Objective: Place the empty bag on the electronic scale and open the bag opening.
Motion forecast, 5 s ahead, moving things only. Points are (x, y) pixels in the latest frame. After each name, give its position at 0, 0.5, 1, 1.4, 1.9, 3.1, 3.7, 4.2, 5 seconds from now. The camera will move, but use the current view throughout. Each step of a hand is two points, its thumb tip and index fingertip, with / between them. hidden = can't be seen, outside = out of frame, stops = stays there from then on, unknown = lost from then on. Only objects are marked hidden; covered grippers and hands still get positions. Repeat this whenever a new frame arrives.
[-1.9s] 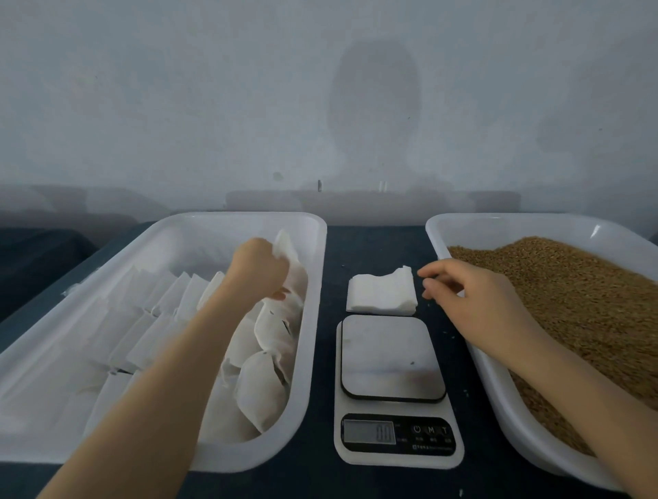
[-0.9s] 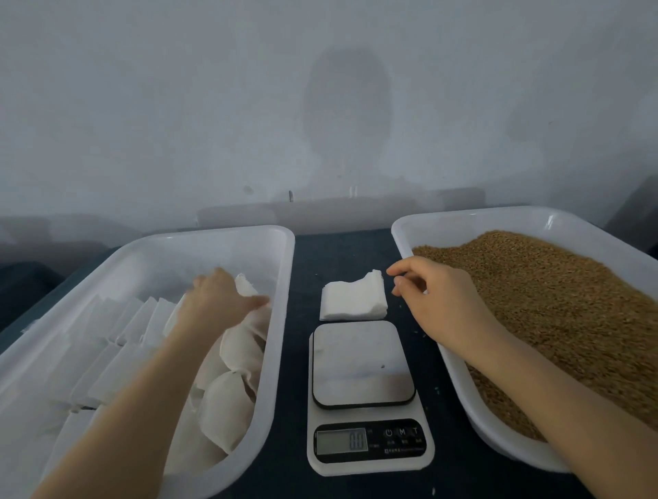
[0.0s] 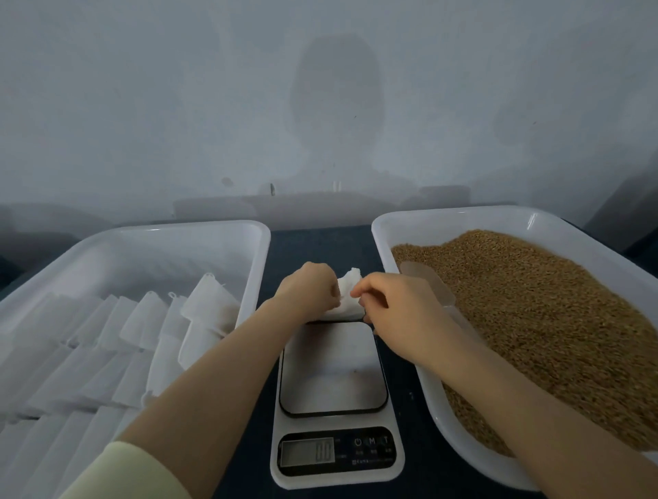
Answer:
white filter bag: (344, 294) (333, 293) (340, 305) (343, 305) (313, 271) (321, 266) (332, 276) (339, 277) (336, 305)
left hand: (328, 294)/(322, 304) (317, 283)/(329, 269) (315, 273)/(330, 285) (332, 300)/(336, 307) (335, 297)/(331, 304) (336, 296)/(332, 301) (297, 260)/(300, 286) (299, 260)/(313, 277) (350, 330)/(345, 271)
right hand: (365, 287)/(349, 288) (355, 275)/(357, 242) (357, 273)/(345, 280) (356, 271)/(349, 262) (326, 290)/(319, 287) (335, 279)/(326, 289) (352, 280)/(341, 281) (345, 276)/(342, 282) (333, 297)/(328, 310)

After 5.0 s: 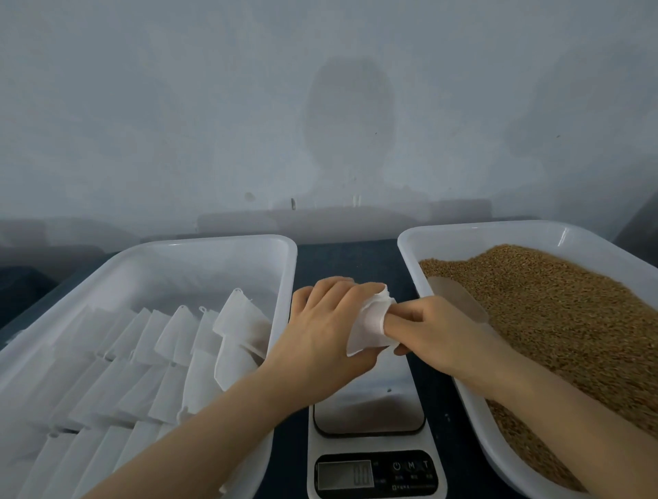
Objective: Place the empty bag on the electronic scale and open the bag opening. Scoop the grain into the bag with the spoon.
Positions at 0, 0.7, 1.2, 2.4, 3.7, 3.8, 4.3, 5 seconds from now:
white filter bag: (368, 321) (355, 316) (359, 326) (360, 332) (355, 322) (351, 313) (346, 312) (352, 331)
clear plastic scoop: (468, 306) (465, 310) (464, 312) (463, 286) (443, 261) (428, 258) (415, 284) (409, 301)
left hand: (386, 348)/(380, 288) (369, 332)/(364, 285) (387, 343)/(370, 291) (387, 351)/(370, 299) (374, 337)/(362, 292) (364, 328)/(354, 285) (370, 322)/(352, 280) (388, 349)/(368, 309)
right hand: (370, 314)/(365, 327) (430, 263)/(418, 271) (483, 331)/(493, 331) (467, 317)/(481, 301) (488, 268)/(482, 250) (482, 263)/(471, 243) (469, 271)/(441, 253) (461, 280)/(431, 267)

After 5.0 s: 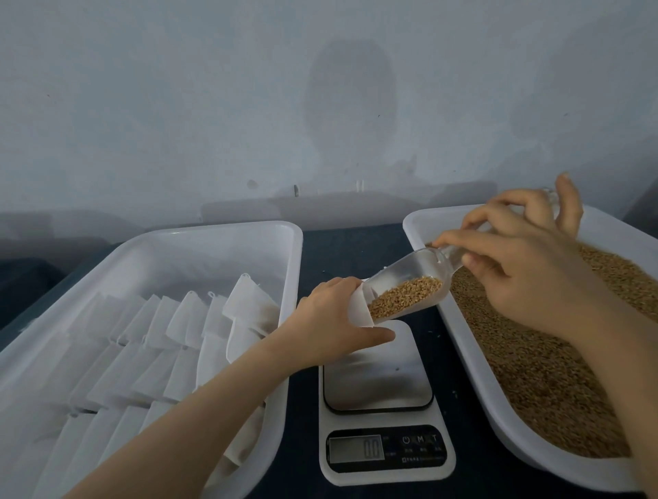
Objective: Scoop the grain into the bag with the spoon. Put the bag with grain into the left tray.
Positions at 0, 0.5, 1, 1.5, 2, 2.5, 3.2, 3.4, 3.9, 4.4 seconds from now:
white filter bag: (359, 312) (361, 312) (362, 318) (362, 324) (361, 324) (363, 325) (361, 321) (366, 324) (375, 334) (376, 335)
clear plastic scoop: (416, 280) (420, 281) (420, 283) (424, 288) (442, 293) (491, 276) (491, 288) (490, 292) (490, 303) (490, 303)
left hand: (395, 328)/(374, 290) (405, 335)/(381, 301) (411, 339)/(387, 308) (411, 341)/(389, 309) (389, 332)/(381, 303) (379, 332)/(379, 291) (366, 290)/(375, 260) (375, 292)/(377, 259) (382, 322)/(379, 288) (376, 321)/(379, 308)
right hand: (468, 258)/(438, 247) (470, 253)/(443, 243) (475, 247)/(449, 237) (482, 260)/(453, 251) (499, 281)/(471, 259) (524, 303)/(522, 289) (428, 280)/(415, 252) (376, 294)/(369, 286) (386, 308)/(378, 298) (388, 302)/(389, 303)

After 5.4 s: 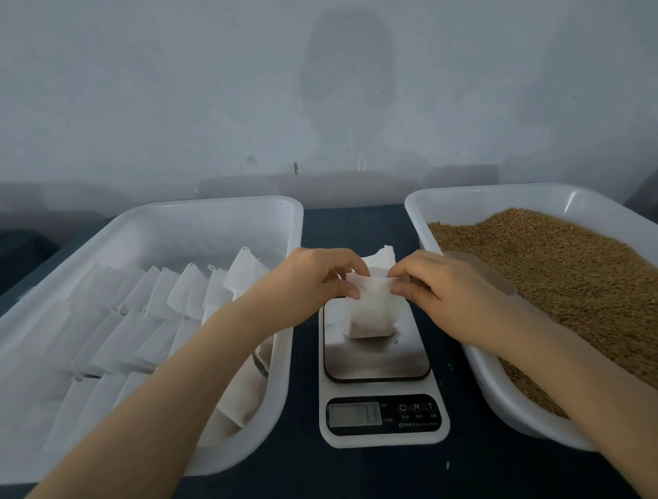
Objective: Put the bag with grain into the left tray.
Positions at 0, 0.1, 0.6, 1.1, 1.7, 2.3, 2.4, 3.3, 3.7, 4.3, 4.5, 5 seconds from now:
clear plastic scoop: (491, 277) (491, 277) (491, 277) (489, 281) (488, 284) (496, 277) (501, 278) (531, 293) (540, 261) (460, 262) (458, 253) (451, 252)
left hand: (359, 287)/(367, 280) (354, 285)/(367, 279) (359, 287)/(370, 280) (361, 282)/(373, 282) (359, 282)/(368, 284) (363, 284)/(373, 285) (364, 286)/(374, 285) (368, 285)/(377, 284) (371, 288)/(371, 286) (371, 289)/(373, 291) (372, 290)/(374, 292) (375, 290)/(379, 291)
right hand: (389, 281)/(386, 282) (392, 280)/(385, 280) (399, 280)/(382, 280) (443, 253)/(424, 236) (512, 299)/(538, 311) (529, 292)/(519, 290) (534, 295)/(524, 285) (592, 319)/(573, 298) (613, 282)/(587, 253) (527, 243)/(492, 229) (520, 211)/(484, 203) (501, 191)/(467, 188)

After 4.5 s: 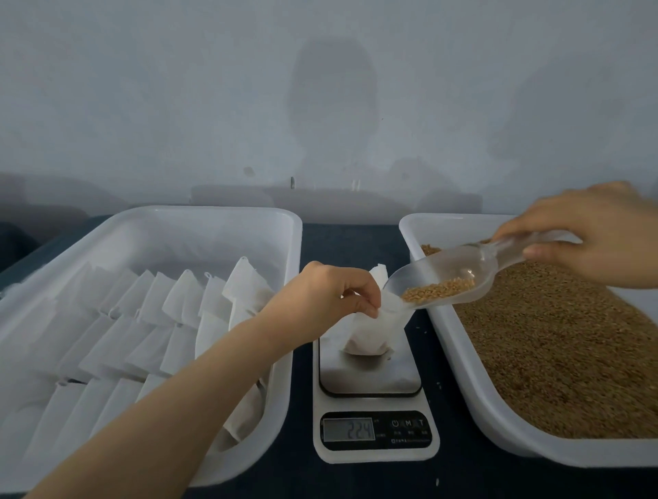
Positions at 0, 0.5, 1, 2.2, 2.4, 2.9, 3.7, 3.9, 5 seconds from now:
white filter bag: (374, 326) (372, 328) (370, 329) (381, 309) (382, 304) (375, 316) (377, 318) (378, 318) (240, 205)
clear plastic scoop: (453, 276) (447, 275) (448, 277) (494, 300) (500, 303) stops
left hand: (371, 306)/(374, 309) (375, 307)/(378, 308) (374, 306)/(376, 307) (365, 290)/(367, 296) (357, 282)/(362, 291) (361, 300)/(361, 297) (369, 297)/(365, 295) (369, 295)/(364, 293) (220, 209)/(218, 213)
right hand: (511, 242)/(479, 232) (495, 222)/(464, 217) (497, 231)/(467, 225) (429, 305)/(423, 253) (391, 290)/(389, 283) (387, 302)/(389, 306) (387, 298)/(383, 296) (387, 298)/(384, 295) (404, 266)/(391, 259)

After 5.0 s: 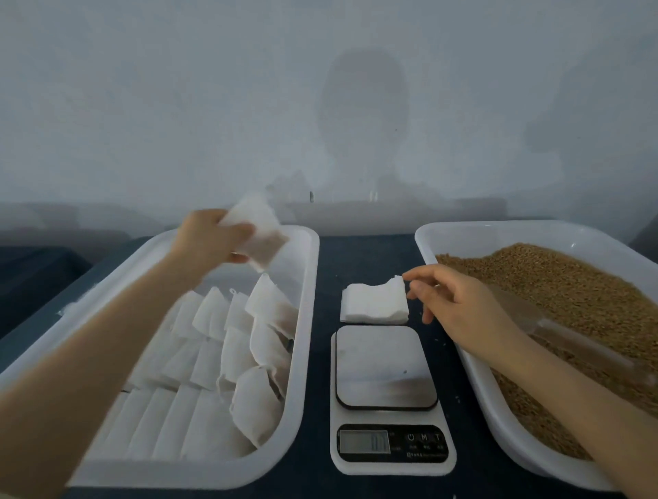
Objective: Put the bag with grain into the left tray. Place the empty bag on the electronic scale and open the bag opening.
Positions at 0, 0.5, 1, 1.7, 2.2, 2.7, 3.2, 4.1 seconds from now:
white filter bag: (256, 230) (162, 273) (166, 277) stops
white filter bag: (375, 298) (375, 298) (375, 298) (391, 296) (368, 257) (386, 296) (407, 323) (407, 312)
left hand: (241, 231)/(239, 235) (147, 278)/(142, 277) (324, 254)/(320, 261) (367, 316)/(364, 305) (342, 260)/(344, 256) (368, 287)/(381, 274) (380, 292)/(393, 297) (393, 315)/(388, 321)
right hand: (414, 280)/(401, 274) (415, 278)/(400, 274) (421, 277)/(406, 273) (423, 282)/(406, 278) (423, 281)/(406, 279) (414, 270)/(409, 253) (415, 286)/(401, 281) (412, 284)/(412, 267)

